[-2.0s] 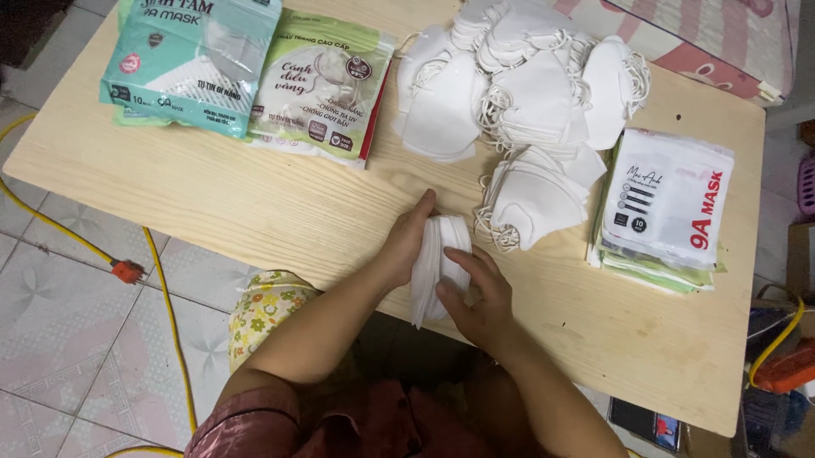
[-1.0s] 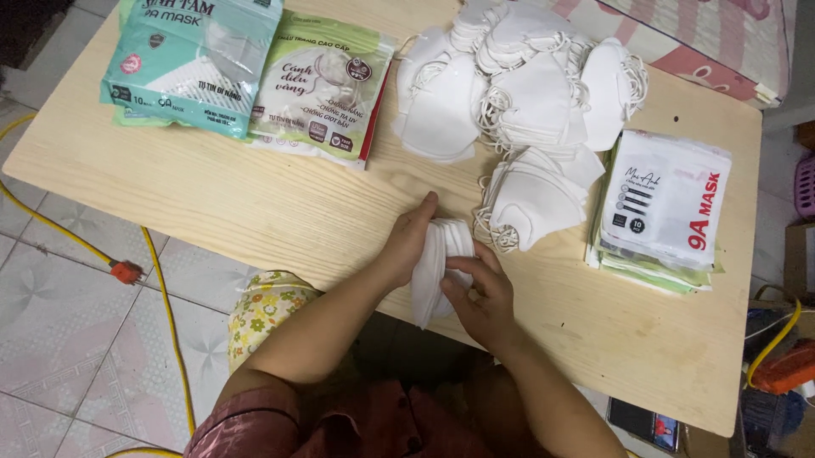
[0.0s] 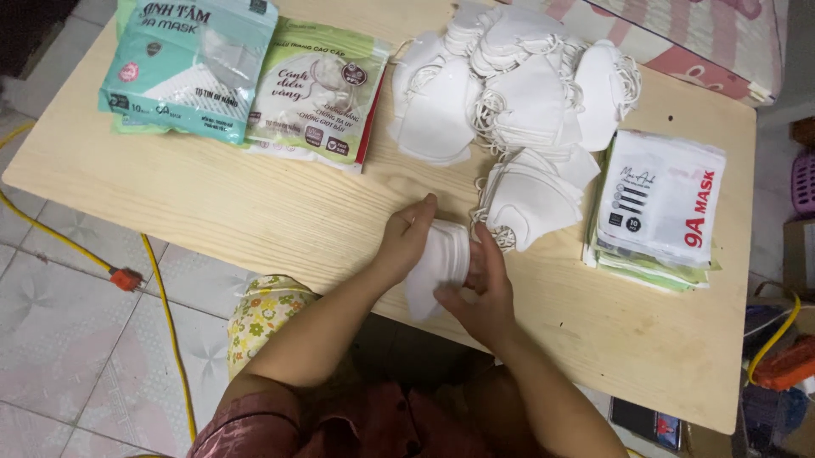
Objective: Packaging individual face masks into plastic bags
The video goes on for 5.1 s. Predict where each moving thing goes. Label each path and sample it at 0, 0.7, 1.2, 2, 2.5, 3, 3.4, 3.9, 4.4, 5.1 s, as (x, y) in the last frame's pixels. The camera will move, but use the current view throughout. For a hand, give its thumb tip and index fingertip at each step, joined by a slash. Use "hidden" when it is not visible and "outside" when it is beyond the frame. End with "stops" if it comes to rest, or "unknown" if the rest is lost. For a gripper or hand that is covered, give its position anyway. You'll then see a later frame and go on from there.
stack of white face masks: (437, 265) (465, 228) (424, 182) (361, 141) (393, 168) (508, 264) (598, 240) (545, 250) (496, 250) (516, 246)
white 9A MASK plastic bag: (662, 197) (662, 197) (672, 197) (613, 262) (443, 259) (444, 245) (449, 245) (418, 229) (423, 229) (415, 227)
left hand: (430, 199)/(436, 209) (470, 249)/(467, 221) (438, 199)/(441, 191) (378, 166)/(383, 150) (403, 188)/(405, 184) (483, 267)/(468, 244) (499, 307)/(509, 245) (455, 263)/(454, 229) (460, 256)/(458, 229) (451, 246)/(453, 225)
right hand: (439, 290)/(483, 232) (493, 240)/(506, 218) (605, 235)/(624, 222) (578, 231)/(584, 214) (494, 185)/(468, 181) (511, 265)/(514, 246) (611, 242)/(626, 218) (556, 250)/(568, 225) (500, 261)/(508, 243) (525, 250)/(532, 231)

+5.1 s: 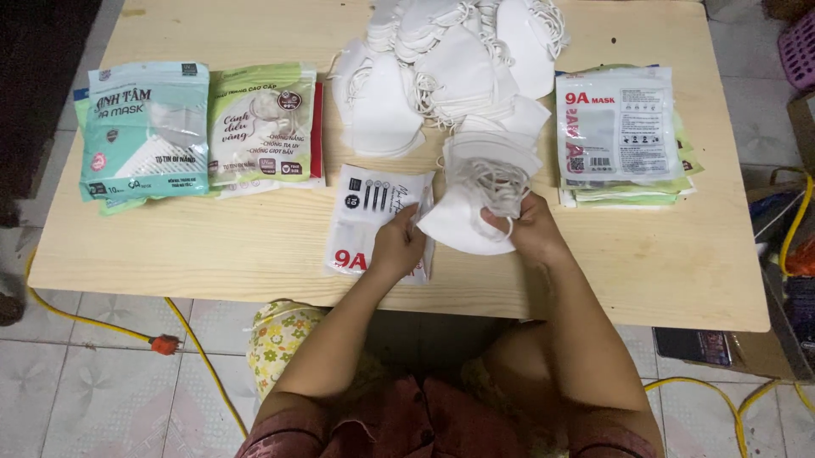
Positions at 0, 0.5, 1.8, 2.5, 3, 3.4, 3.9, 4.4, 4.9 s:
stack of white face masks: (474, 210) (438, 228) hidden hidden hidden hidden hidden hidden hidden
white 9A MASK plastic bag: (381, 221) (382, 222) (421, 236) (453, 245) (440, 216) (462, 224) (442, 250) (414, 231) (337, 150)
left hand: (418, 229)/(417, 209) (424, 225)/(423, 212) (465, 281)/(462, 236) (428, 245)/(420, 227) (423, 259)/(447, 237) (433, 300)/(420, 203) (399, 221)/(402, 219) (363, 200)/(370, 201) (319, 231)/(295, 212)
right hand: (482, 211)/(485, 191) (437, 235)/(436, 216) (436, 216)/(437, 209) (478, 198)/(483, 190) (524, 175)/(483, 179) (501, 198)/(503, 187) (476, 209)/(480, 204) (446, 229)/(447, 217) (360, 149)/(368, 137)

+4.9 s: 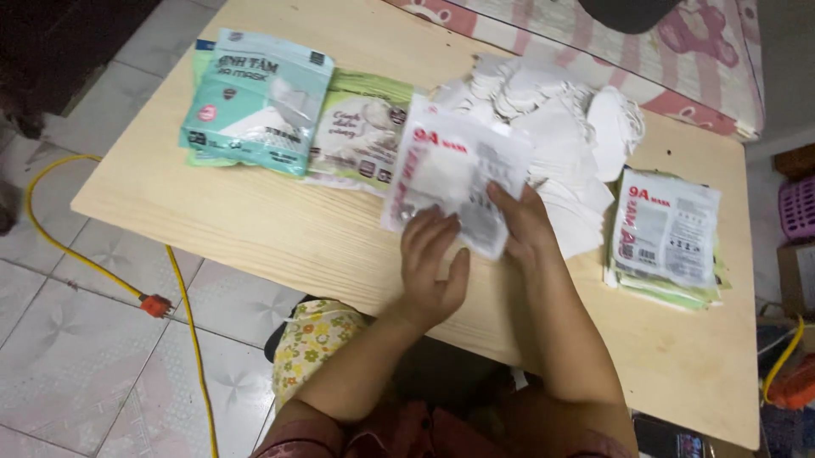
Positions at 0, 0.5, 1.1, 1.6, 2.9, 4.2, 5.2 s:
white 9A MASK plastic bag: (456, 176) (382, 126) (400, 131) stops
bunch of white face masks: hidden hidden hidden (576, 238) (521, 267) (524, 268) (516, 262)
white folded face mask: hidden hidden hidden hidden (574, 230) (530, 265) hidden
white folded face mask: hidden hidden hidden hidden hidden (587, 230) (571, 233)
left hand: (463, 247)/(457, 224) (432, 238)/(428, 218) (470, 236)/(471, 218) (534, 241)/(536, 229) (501, 242)/(513, 241) (508, 242)/(520, 244) (502, 237)/(513, 239)
right hand: (485, 182)/(489, 173) (402, 113)/(415, 112) (552, 201)/(561, 189) (595, 254)/(623, 230) (584, 245)/(600, 230) (543, 263)/(548, 259) (594, 243)/(603, 240)

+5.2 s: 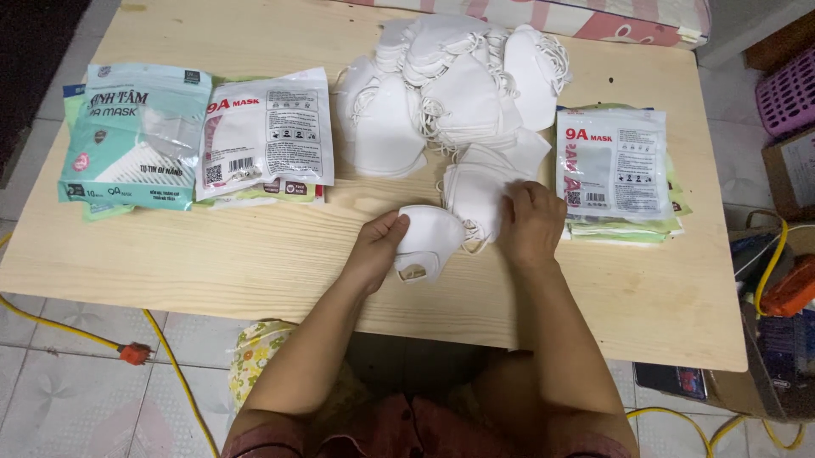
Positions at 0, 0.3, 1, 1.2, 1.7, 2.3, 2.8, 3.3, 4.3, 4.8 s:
white folded face mask: (480, 195) (484, 198) (440, 245) hidden hidden hidden hidden hidden hidden hidden
white folded face mask: hidden hidden (480, 189) (480, 189) (474, 196) (476, 199) (479, 200) (451, 243) hidden hidden
white folded face mask: hidden hidden hidden hidden hidden hidden hidden (486, 184) (475, 195) (447, 237)
right hand: (506, 199)/(512, 194) (521, 198)/(532, 197) (457, 228)/(467, 223) (482, 203)/(498, 190) (502, 201)/(506, 196) (513, 201)/(515, 199) (516, 195)/(520, 190) (479, 229)/(480, 213) (490, 200)/(502, 196) (468, 229)/(475, 222)

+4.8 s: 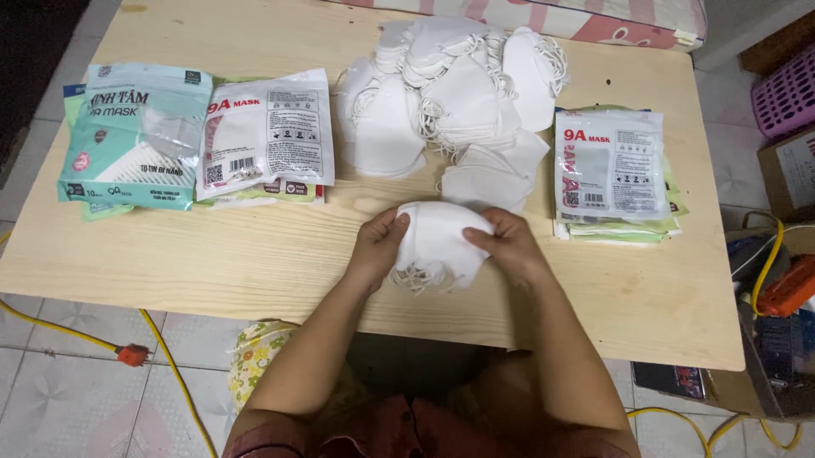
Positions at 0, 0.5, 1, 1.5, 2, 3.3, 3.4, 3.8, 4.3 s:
white folded face mask: hidden (472, 186) (481, 190) (443, 232) hidden hidden hidden hidden hidden
white folded face mask: hidden hidden hidden hidden hidden hidden (480, 185) (477, 194) (503, 198)
right hand: (465, 231)/(473, 224) (471, 204)/(482, 191) (512, 190)/(517, 185) (472, 220)/(476, 219) (469, 207)/(481, 195) (468, 225)/(472, 224) (476, 215)/(481, 211) (500, 199)/(518, 178) (544, 192)/(556, 189)

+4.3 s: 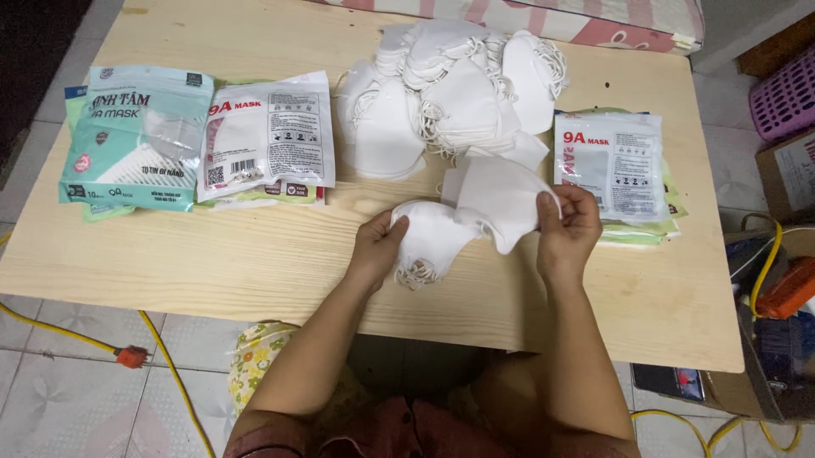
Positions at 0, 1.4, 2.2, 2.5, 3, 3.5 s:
white folded face mask: (503, 200) (438, 235) hidden hidden hidden hidden
white folded face mask: hidden (480, 188) (474, 199) (488, 201) (447, 233) hidden
left hand: (405, 218)/(413, 211) (401, 208)/(412, 209) (410, 229)/(426, 224) (409, 228)/(419, 218) (409, 212)/(415, 212) (412, 221)/(417, 219)
right hand: (545, 194)/(556, 191) (472, 224)/(477, 219) (497, 198)/(506, 195) (516, 201)/(527, 201) (471, 224)/(481, 221) (493, 199)/(511, 181)

